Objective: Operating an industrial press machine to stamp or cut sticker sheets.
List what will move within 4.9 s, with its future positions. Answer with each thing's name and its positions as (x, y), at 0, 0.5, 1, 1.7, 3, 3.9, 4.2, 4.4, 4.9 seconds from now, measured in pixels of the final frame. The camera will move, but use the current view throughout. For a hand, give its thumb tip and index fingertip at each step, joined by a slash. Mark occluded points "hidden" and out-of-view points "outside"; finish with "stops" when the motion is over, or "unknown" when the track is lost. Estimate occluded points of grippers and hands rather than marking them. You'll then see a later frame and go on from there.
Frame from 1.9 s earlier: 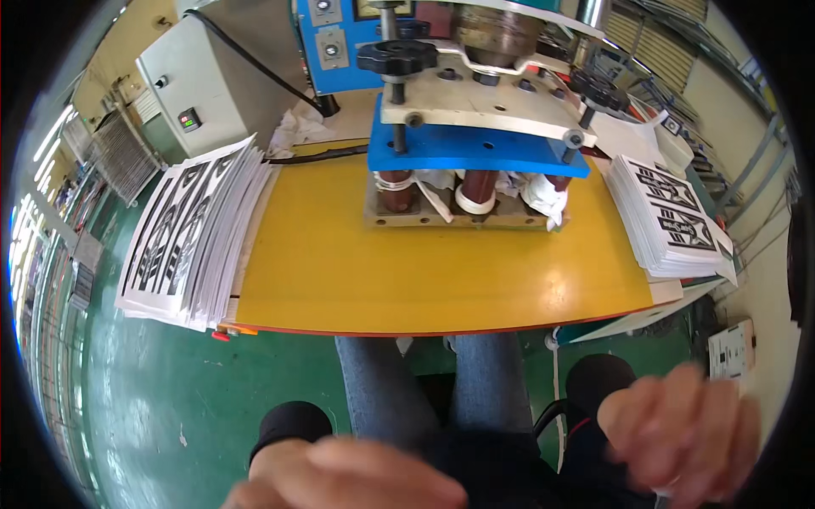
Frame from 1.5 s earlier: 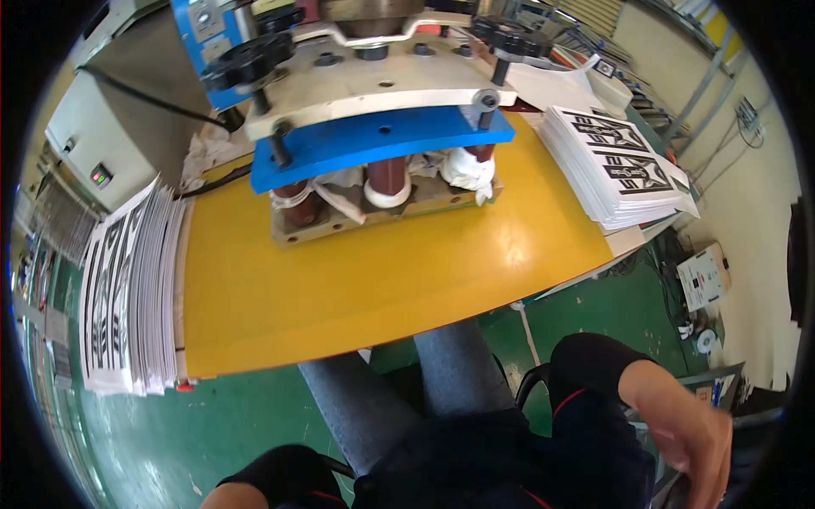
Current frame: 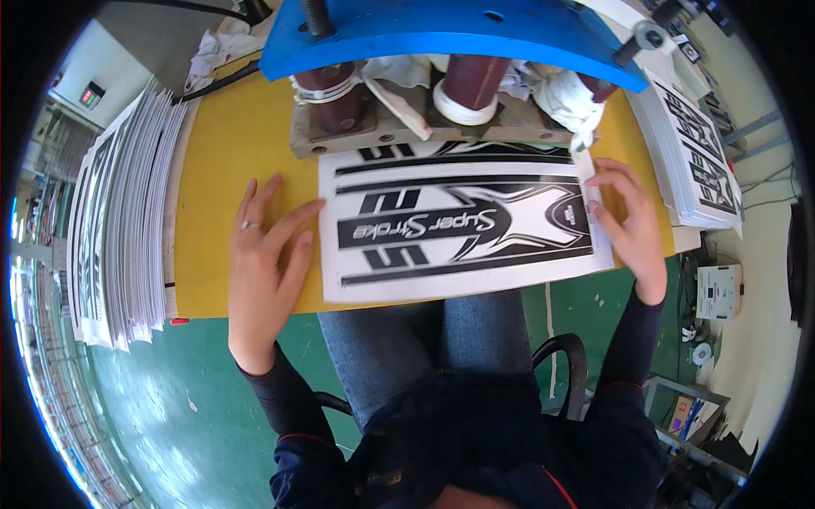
black-and-white SuperStroke printed sheet: (461, 219) (446, 206) (456, 215) (449, 209) (462, 216) (460, 217) (460, 216) (455, 210) (425, 234)
left hand: (293, 237)/(311, 203) (308, 237)/(314, 188) (308, 239)/(316, 189) (307, 237)/(316, 185) (295, 234)/(307, 189) (290, 239)/(305, 189) (301, 233)/(311, 188) (301, 229)/(309, 186) outside
right hand: (602, 204)/(600, 182) (598, 201)/(592, 156) unknown

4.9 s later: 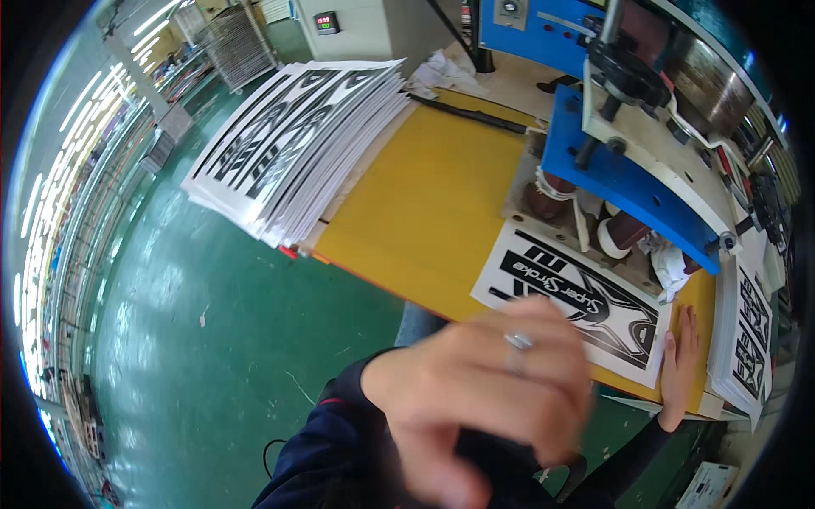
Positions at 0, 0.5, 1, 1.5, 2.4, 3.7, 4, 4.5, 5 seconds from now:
black-and-white SuperStroke printed sheet: (573, 300) (573, 300) (573, 300) (573, 300) (580, 277) (587, 263) (581, 275) (592, 267) (594, 271)
left hand: (499, 483)/(534, 451) outside (560, 498)/(597, 493) (440, 381)/(479, 372) (459, 287)/(484, 267) (480, 262)/(500, 228) unknown
right hand: (670, 334)/(682, 307) (673, 331)/(684, 307) (674, 334)/(684, 311) (686, 342)/(696, 319) (655, 385)/(657, 365) (664, 348)/(674, 323) (663, 350)/(673, 325) (667, 349)/(676, 325) (659, 345)/(671, 321)

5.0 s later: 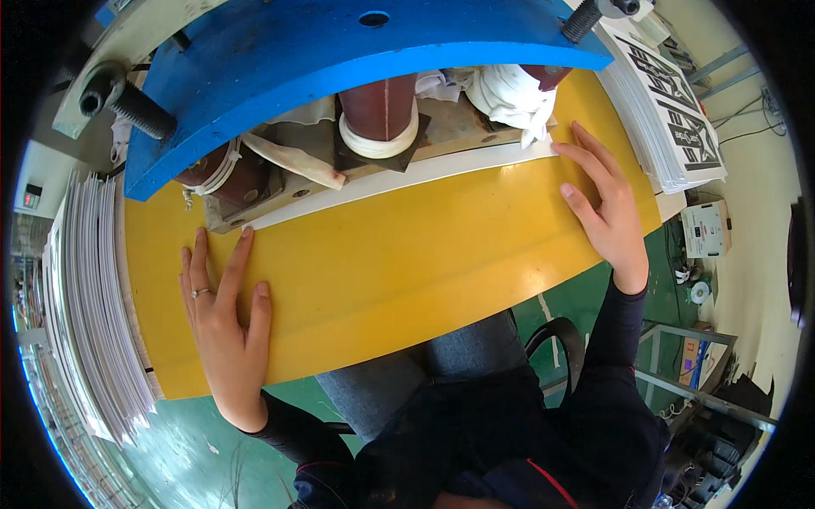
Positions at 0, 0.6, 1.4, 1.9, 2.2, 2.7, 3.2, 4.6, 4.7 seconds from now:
right hand: (563, 186)/(559, 148) (561, 188)/(558, 150) (562, 182)/(576, 125) unknown

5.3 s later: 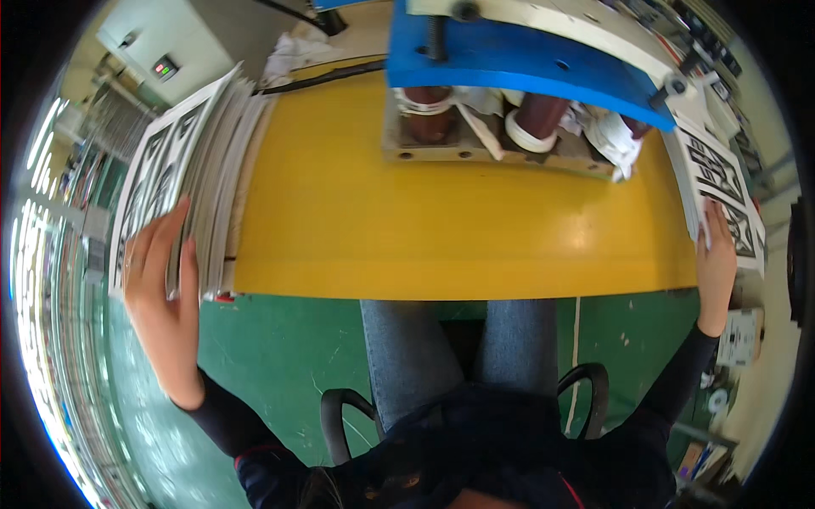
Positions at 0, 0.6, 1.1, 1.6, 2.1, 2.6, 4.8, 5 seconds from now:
black-and-white SuperStroke printed sheet: (721, 193) (548, 253) (515, 240) (512, 233) (510, 244) (508, 231) (518, 229) (507, 240)
left hand: (176, 243)/(179, 199) (380, 278)/(404, 249) (389, 227)/(398, 193) (381, 227)/(390, 192) unknown
right hand: (703, 230)/(709, 201) (622, 260)/(627, 221) (634, 223)/(633, 193) stops

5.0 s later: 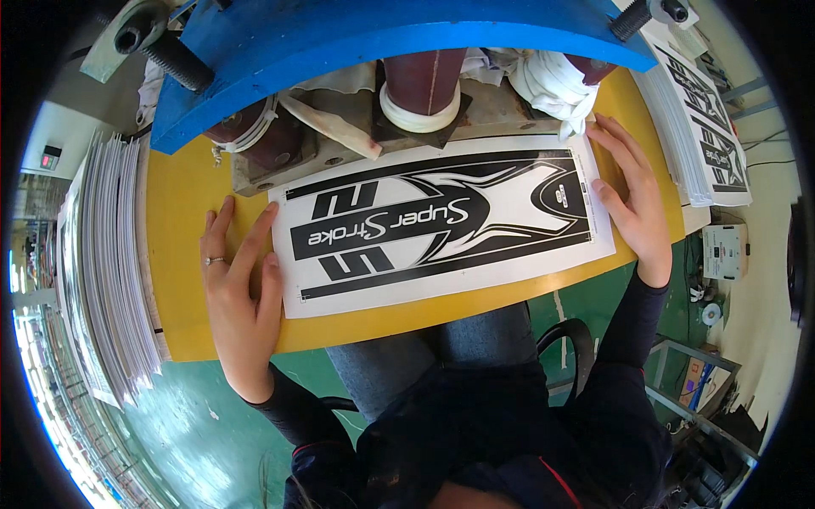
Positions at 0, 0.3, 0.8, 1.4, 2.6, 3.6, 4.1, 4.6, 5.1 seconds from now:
black-and-white SuperStroke printed sheet: (437, 223) (439, 223) (441, 222) (435, 219) (417, 234) (417, 234) (417, 234) (407, 225) (423, 172)

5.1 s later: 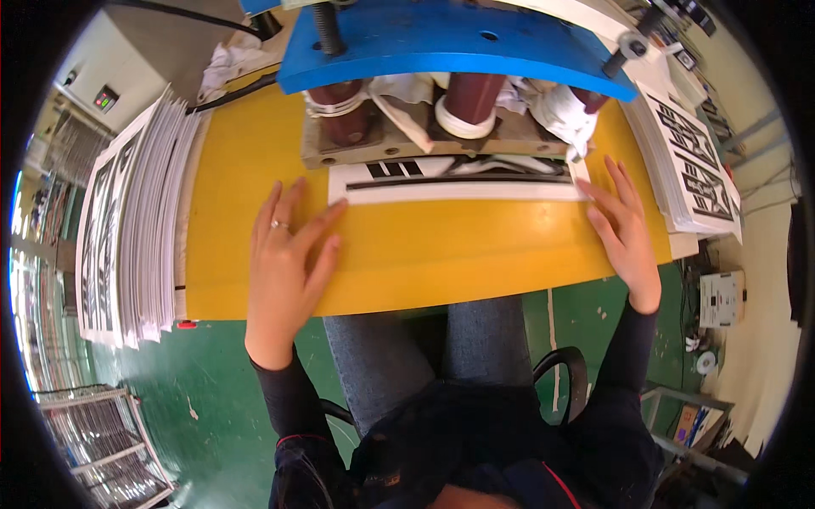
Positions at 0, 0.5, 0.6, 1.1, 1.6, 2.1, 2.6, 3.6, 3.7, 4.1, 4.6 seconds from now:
left hand: (329, 240)/(337, 206) (328, 231)/(331, 187) stops
right hand: (594, 212)/(585, 187) (597, 204)/(592, 179) (598, 204)/(592, 177) (596, 205)/(592, 177) (599, 206)/(595, 178) (594, 204)/(589, 174) (593, 202)/(588, 172) (590, 207)/(602, 162) (593, 203)/(604, 161) (599, 189)/(608, 153) (600, 194)/(609, 159)

